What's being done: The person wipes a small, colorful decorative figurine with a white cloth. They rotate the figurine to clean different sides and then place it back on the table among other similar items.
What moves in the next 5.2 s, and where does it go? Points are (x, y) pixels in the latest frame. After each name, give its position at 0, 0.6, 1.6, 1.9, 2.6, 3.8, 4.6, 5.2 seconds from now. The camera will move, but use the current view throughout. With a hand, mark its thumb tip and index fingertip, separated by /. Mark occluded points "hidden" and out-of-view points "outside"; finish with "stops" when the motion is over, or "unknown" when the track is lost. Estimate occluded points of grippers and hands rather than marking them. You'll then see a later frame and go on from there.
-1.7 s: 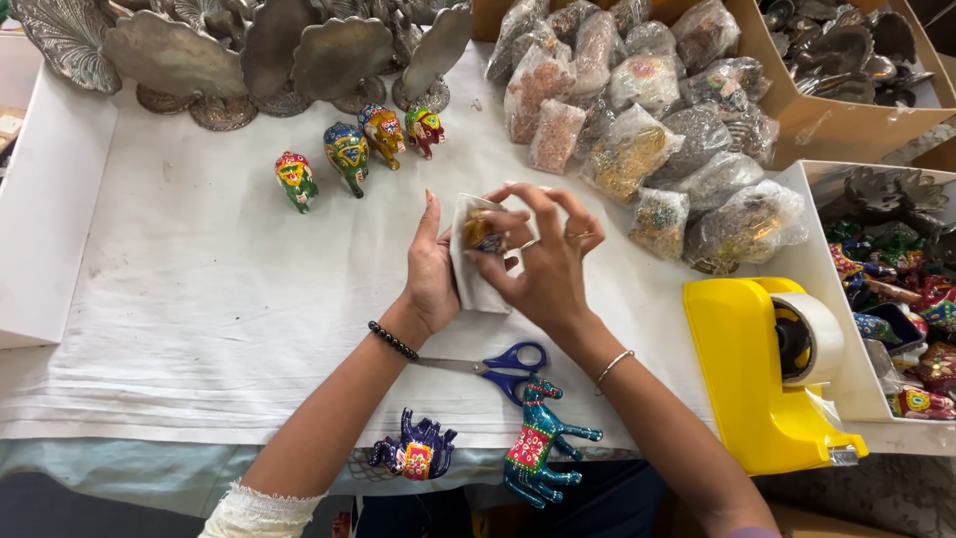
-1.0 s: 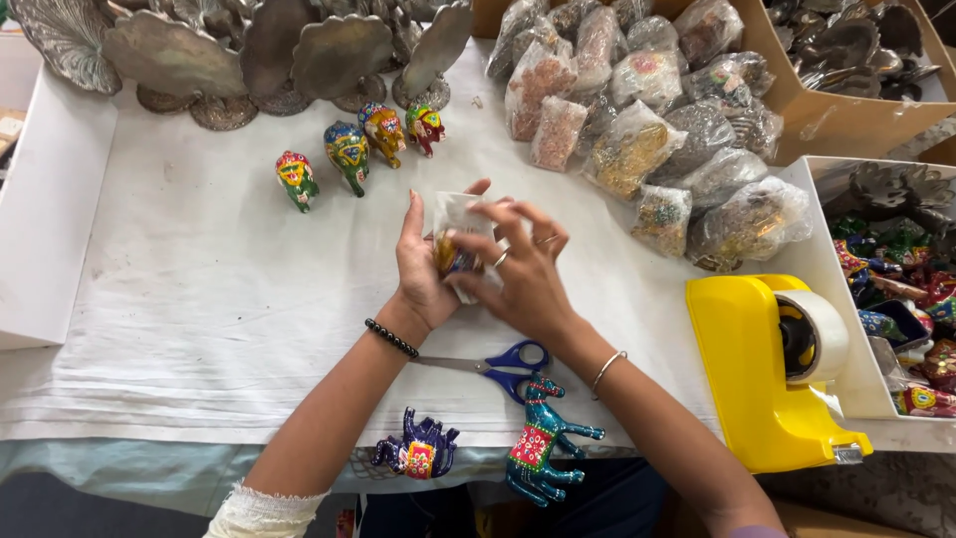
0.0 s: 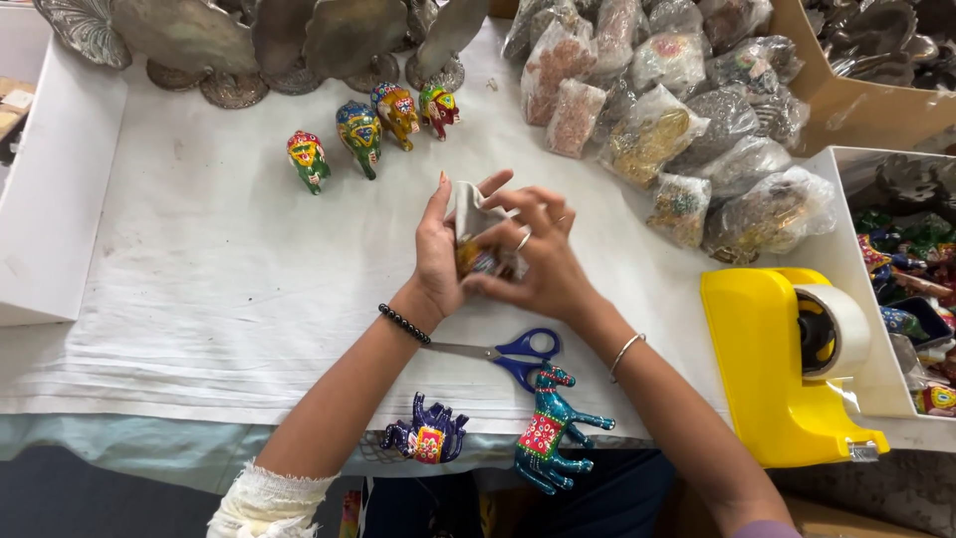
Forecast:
small gold and blue elephant figurine: (481, 259) (491, 226) (500, 211) (486, 250) (496, 220) (493, 271) (493, 267) (509, 230)
folded white cloth: (476, 227) (482, 237) (495, 248) (489, 243) (496, 251) (492, 237) (489, 236) (500, 256)
left hand: (438, 173)/(510, 171) (454, 175)/(509, 170) (458, 177)/(516, 176) (451, 179)/(521, 181) (464, 177)/(522, 177) (467, 184)/(525, 198) (460, 182)/(526, 191) (465, 178)/(534, 188)
right hand: (471, 290)/(484, 250) (488, 260)/(487, 214) (502, 239)/(505, 186) (498, 274)/(486, 230) (506, 245)/(508, 195) (515, 288)/(512, 251) (508, 290)/(503, 248) (521, 258)/(517, 211)

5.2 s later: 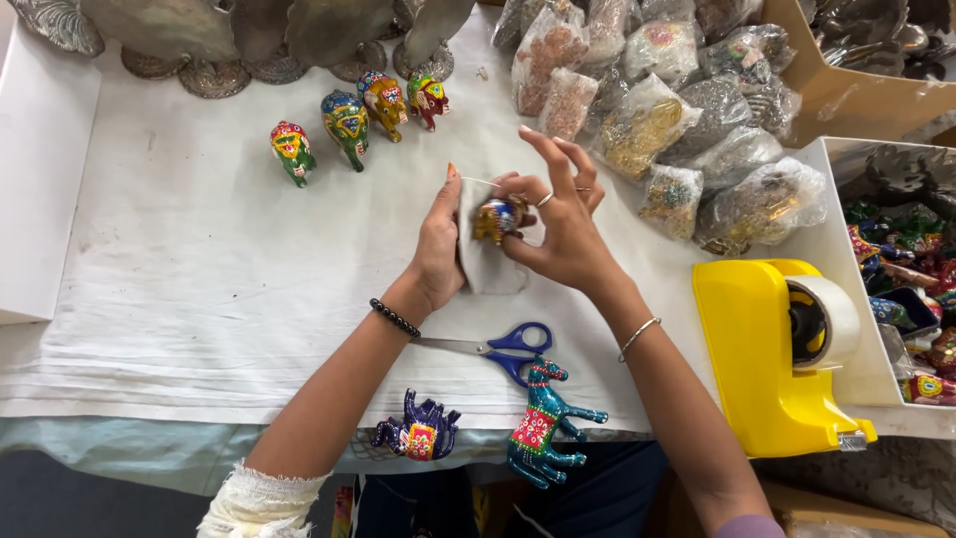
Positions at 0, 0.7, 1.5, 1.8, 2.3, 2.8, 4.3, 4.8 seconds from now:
small gold and blue elephant figurine: (496, 220) (484, 221) (486, 227) (471, 254) (486, 227) (487, 236) (491, 235) (475, 276)
folded white cloth: (487, 247) (480, 245) (480, 250) (474, 225) (482, 250) (481, 251) (483, 254) (480, 235)
right hand: (508, 247)/(503, 199) (497, 252)/(487, 205) (493, 259)/(486, 212) (486, 281)/(470, 243) (496, 254)/(489, 208) (503, 263)/(485, 219) (504, 257)/(500, 219) (495, 294)/(484, 251)

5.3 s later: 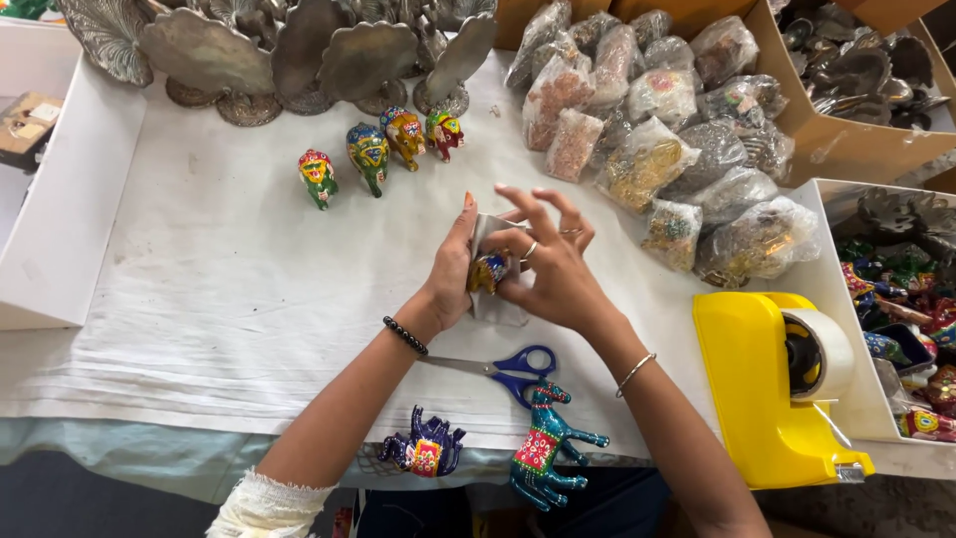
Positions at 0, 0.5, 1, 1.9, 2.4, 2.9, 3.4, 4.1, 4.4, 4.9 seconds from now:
small gold and blue elephant figurine: (488, 273) (504, 247) (494, 283) (486, 293) (485, 288) (495, 267) (510, 256) (498, 260) (486, 286) (507, 254)
folded white cloth: (488, 260) (498, 278) (488, 266) (487, 257) (490, 257) (496, 282) (502, 283) (499, 281) (495, 251) (500, 282)
left hand: (465, 198)/(525, 211) (470, 200)/(529, 218) (470, 206)/(519, 233) (471, 200)/(530, 215) (466, 202)/(521, 213) (471, 197)/(535, 209) stops
right hand: (500, 290)/(492, 252) (511, 270)/(512, 229) (509, 306)/(497, 267) (499, 314)/(491, 277) (497, 305)/(500, 271) (501, 290)/(501, 256) (513, 283)/(512, 241) (505, 285)/(503, 240) (497, 306)/(487, 274) (508, 280)/(506, 240)

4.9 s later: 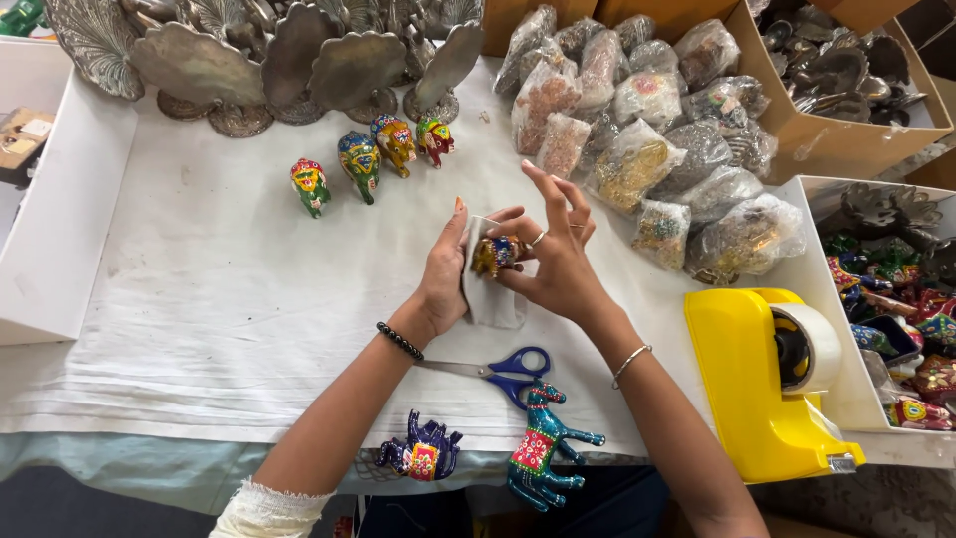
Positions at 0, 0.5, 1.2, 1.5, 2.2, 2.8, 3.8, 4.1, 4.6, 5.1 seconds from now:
small gold and blue elephant figurine: (496, 254) (488, 271) (484, 277) (483, 276) (481, 276) (481, 276) (478, 276) (486, 272) (480, 284) (474, 281)
folded white cloth: (490, 282) (487, 283) (483, 262) (482, 258) (481, 258) (480, 258) (476, 260) (482, 280) (480, 253) (482, 257)
left hand: (457, 200)/(524, 211) (456, 203)/(520, 212) (454, 203)/(513, 209) (453, 202)/(511, 210) (455, 205)/(501, 216) (454, 203)/(498, 213) (456, 208)/(491, 206) (457, 206)/(505, 214) (455, 202)/(509, 222) (452, 201)/(511, 208)
right hand: (499, 280)/(495, 240) (497, 297)/(485, 257) (496, 301)/(482, 264) (496, 302)/(481, 264) (493, 300)/(479, 260) (490, 300)/(478, 260) (489, 301)/(476, 258) (496, 298)/(485, 257) (490, 310)/(483, 272) (479, 306)/(482, 269)

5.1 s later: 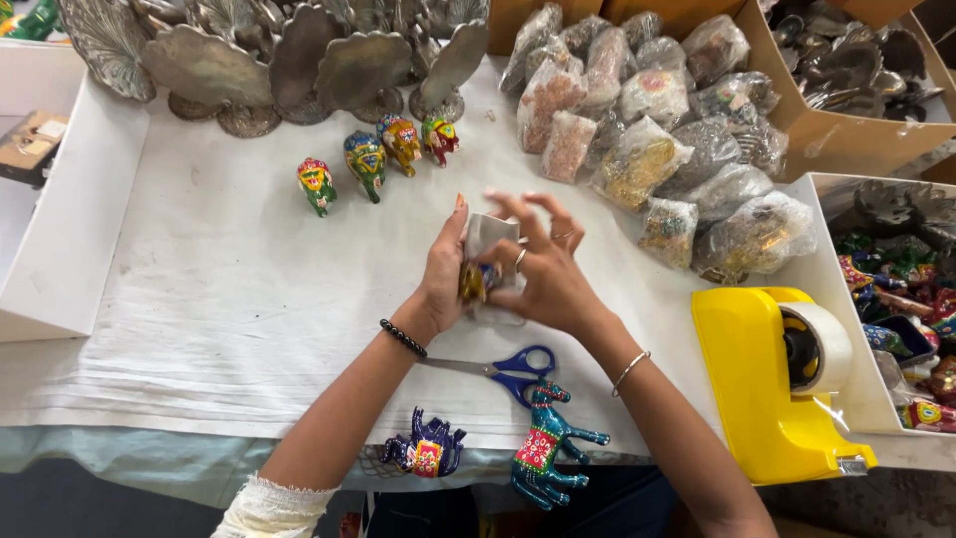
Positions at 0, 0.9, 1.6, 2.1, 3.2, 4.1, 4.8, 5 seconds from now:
small gold and blue elephant figurine: (478, 281) (483, 285) (499, 258) (496, 261) (490, 261) (490, 258) (489, 264) (497, 278)
folded white cloth: (487, 257) (483, 253) (493, 281) (495, 285) (490, 281) (490, 282) (491, 283) (488, 260)
right hand: (483, 306)/(486, 269) (490, 311)/(490, 272) (491, 285)/(508, 251) (488, 289)/(503, 252) (494, 287)/(498, 255) (504, 277)/(479, 264) (498, 282)/(491, 249) (503, 300)/(505, 266)

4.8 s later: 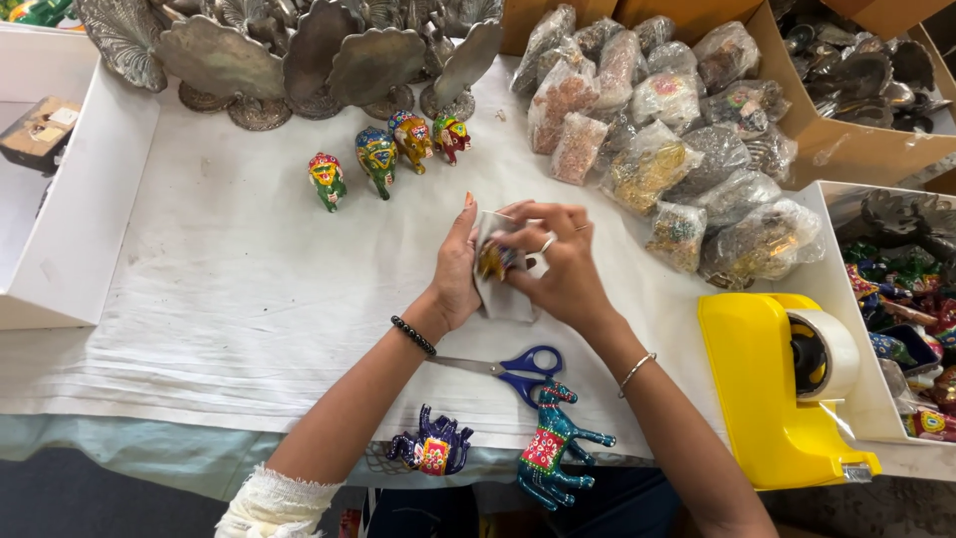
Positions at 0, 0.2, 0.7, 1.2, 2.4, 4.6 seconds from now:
small gold and blue elephant figurine: (497, 262) (505, 276) (488, 280) (539, 228) (508, 245) (465, 241)
folded white cloth: (499, 281) (496, 258) (496, 252) (508, 268) (493, 260) (477, 269)
left hand: (468, 199)/(532, 208) (463, 196)/(533, 205) (463, 194)/(526, 193) (459, 198)/(516, 191) (440, 192)/(515, 185) (435, 197)/(482, 189)
right hand: (506, 280)/(501, 246) (510, 298)/(513, 264) (497, 297)/(493, 261) (516, 241)/(530, 215) (501, 268)/(512, 230) unknown

